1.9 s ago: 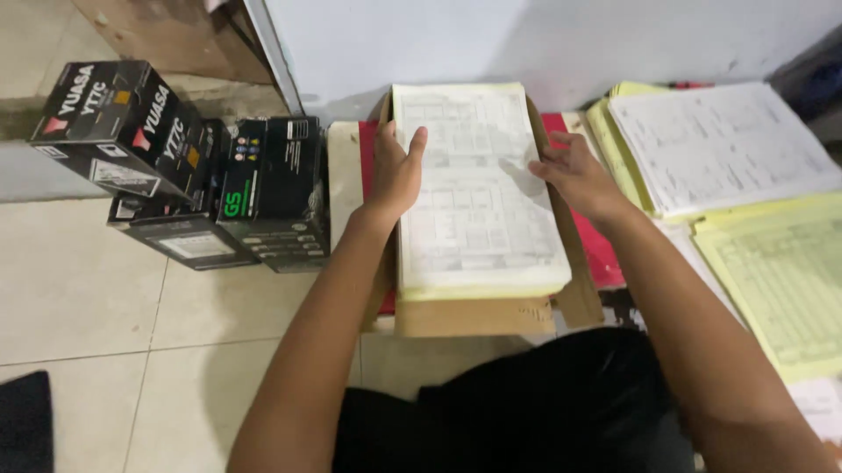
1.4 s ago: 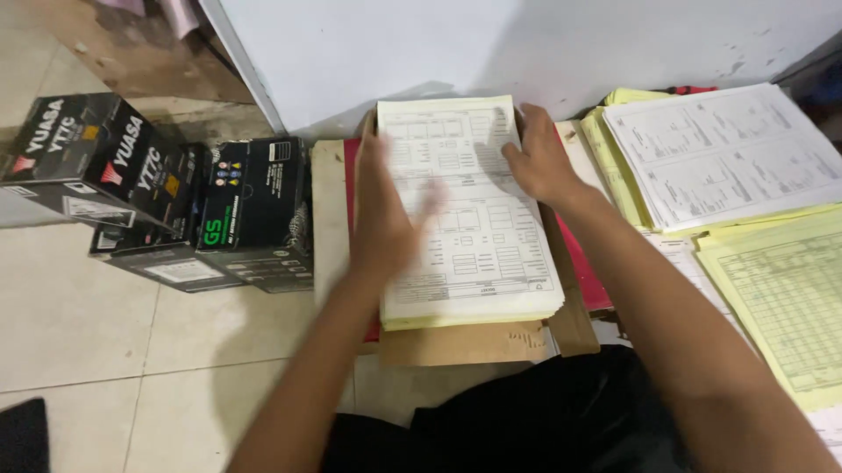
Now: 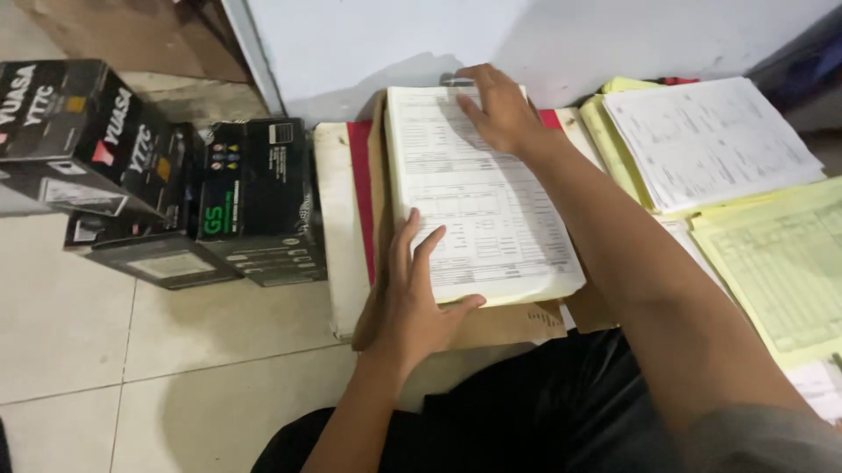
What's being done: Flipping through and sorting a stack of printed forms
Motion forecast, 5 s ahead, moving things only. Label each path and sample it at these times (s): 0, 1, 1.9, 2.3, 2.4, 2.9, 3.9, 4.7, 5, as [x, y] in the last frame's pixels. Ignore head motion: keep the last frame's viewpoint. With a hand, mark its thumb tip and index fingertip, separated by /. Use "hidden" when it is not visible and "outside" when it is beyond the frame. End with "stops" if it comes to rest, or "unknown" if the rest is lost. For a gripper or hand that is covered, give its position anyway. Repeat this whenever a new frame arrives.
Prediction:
yellow printed table form: [785, 267] [785, 267] [820, 261] [793, 251] [806, 245] [581, 136] [478, 188] [487, 190] [487, 190]
left hand: [482, 300]/[441, 227] [424, 195]/[403, 172] [422, 252]/[401, 211] [444, 265]/[409, 215] [436, 260]/[408, 216] [431, 270]/[409, 211] [422, 257]/[405, 214] [469, 299]/[430, 215] [472, 298]/[441, 222]
right hand: [465, 97]/[465, 75] [557, 186]/[565, 166] [747, 288]/[746, 287] [747, 290]/[748, 286] [779, 277]/[779, 274] [537, 247]/[521, 241] [519, 264]/[518, 245] [548, 285]/[569, 251] [548, 283]/[563, 259]

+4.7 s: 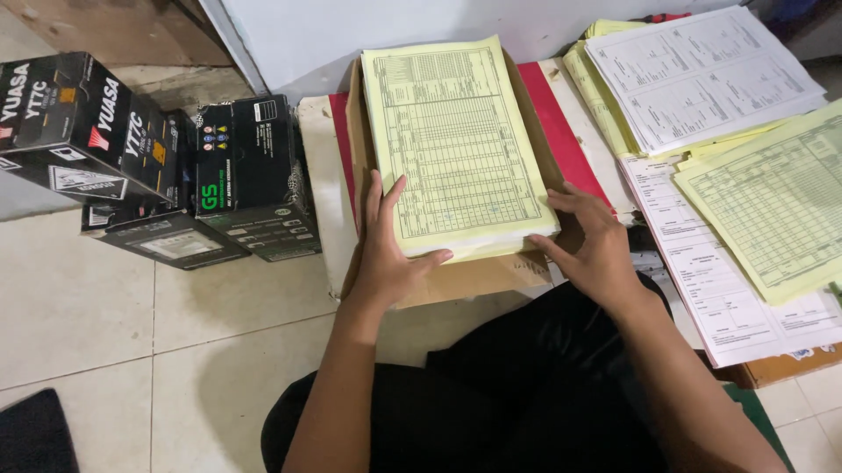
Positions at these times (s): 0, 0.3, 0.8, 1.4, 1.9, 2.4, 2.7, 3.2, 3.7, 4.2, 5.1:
white four-panel form: [701, 76] [701, 76] [701, 76] [701, 76] [701, 76] [701, 76] [701, 76] [701, 76] [702, 66] [468, 119] [445, 144]
left hand: [449, 257]/[403, 176] [450, 255]/[415, 182] [451, 253]/[438, 203] [448, 253]/[413, 199] [450, 257]/[405, 190] [396, 91]/[354, 78] [402, 83]/[357, 67] [424, 217]/[378, 182] [429, 238]/[379, 206] [444, 243]/[384, 198] [449, 254]/[374, 192]
right hand: [529, 238]/[548, 201] [530, 236]/[544, 210] [534, 232]/[545, 213] [536, 230]/[552, 207] [542, 229]/[557, 199] [504, 97]/[524, 72] [506, 82]/[523, 68] [630, 120]/[672, 88] [661, 106]/[664, 105] [514, 177]/[514, 160] [514, 232]/[482, 203]

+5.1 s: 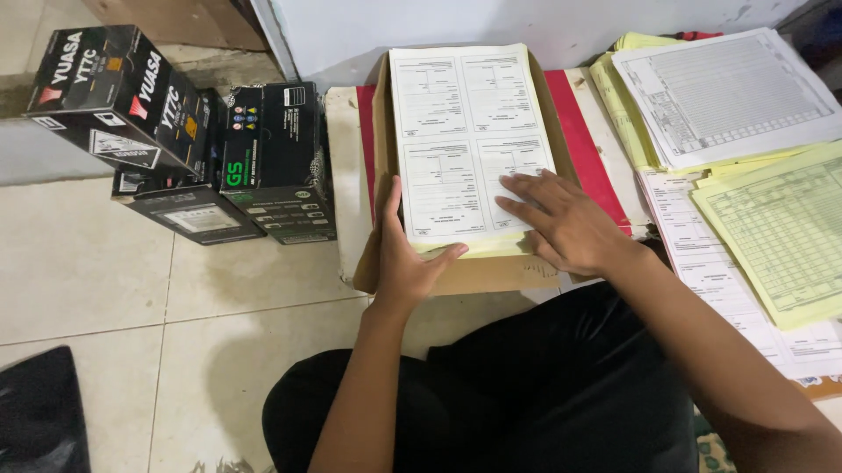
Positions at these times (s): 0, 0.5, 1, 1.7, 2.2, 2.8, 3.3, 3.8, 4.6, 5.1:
yellow printed table form: [785, 234] [785, 234] [785, 234] outside outside [506, 138] [474, 150] [476, 145] [479, 143] [481, 140]
left hand: [465, 248]/[398, 182] [463, 250]/[410, 185] [462, 248]/[417, 186] [462, 246]/[430, 195] [462, 247]/[427, 194] [464, 248]/[373, 186] [468, 251]/[392, 181] [460, 243]/[404, 178] [455, 241]/[429, 190] [447, 234]/[433, 193]
right hand: [531, 232]/[501, 201] [542, 238]/[558, 197] [596, 224]/[645, 176] [740, 258]/[749, 255] [817, 231]/[824, 232] [485, 229]/[481, 225] [478, 249]/[477, 231] [551, 232]/[569, 200] [548, 232]/[559, 211] [648, 148]/[679, 130]

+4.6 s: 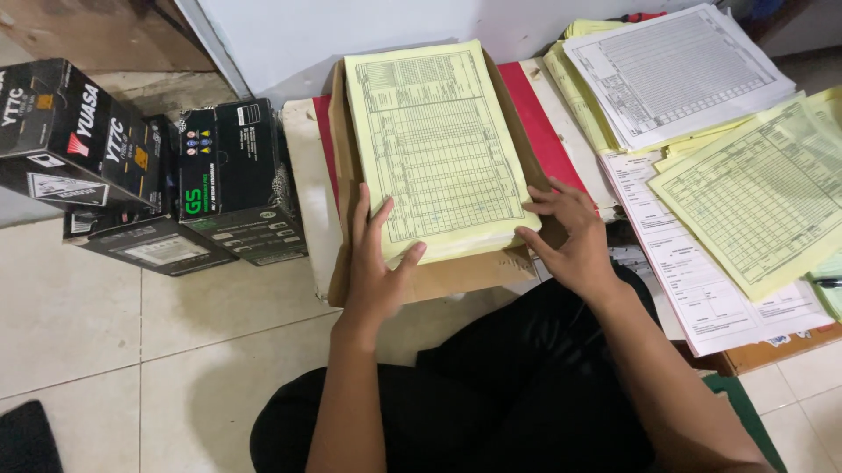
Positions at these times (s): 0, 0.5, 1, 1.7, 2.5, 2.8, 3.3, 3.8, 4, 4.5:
white grid form: [676, 75] [676, 75] [682, 65] [448, 135] [433, 148] [433, 143] [431, 151] stops
left hand: [425, 247]/[393, 198] [416, 242]/[398, 201] [417, 241]/[400, 204] [413, 241]/[362, 190] [434, 235]/[395, 183] [432, 237]/[398, 187] [436, 254]/[392, 198] [426, 246]/[406, 201] [427, 245]/[404, 200] [434, 254]/[405, 211]
right hand: [517, 228]/[525, 206] [607, 134]/[634, 114] [671, 99]/[670, 100] [482, 223]/[484, 191] [522, 215]/[513, 183] [504, 228]/[491, 195] [484, 235]/[489, 183] [516, 228]/[524, 192] [507, 241]/[518, 194] [510, 235]/[521, 195]

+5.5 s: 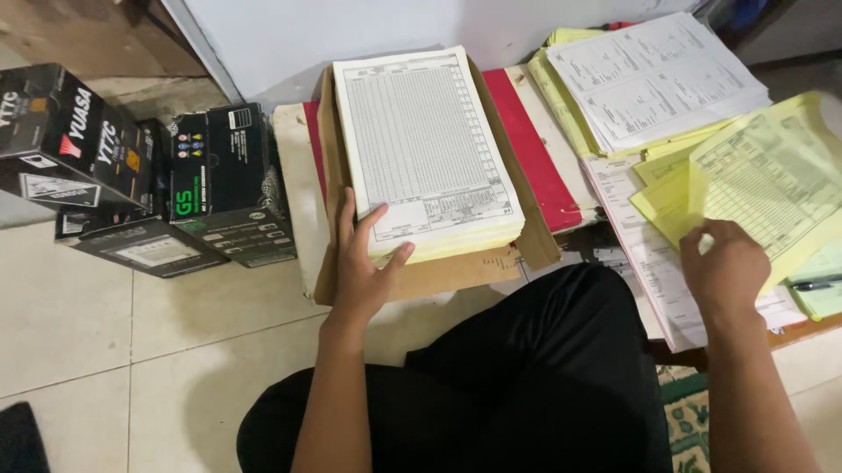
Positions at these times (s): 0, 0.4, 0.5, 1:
yellow printed table form: [766, 184] [614, 110] [543, 89] [399, 142]
left hand: [412, 248]/[388, 208] [411, 253]/[349, 196] [413, 253]/[347, 195] [410, 244]/[329, 196]
right hand: [699, 230]/[707, 232] [536, 187]/[537, 179] [469, 200]/[468, 191] [428, 231]/[417, 222]

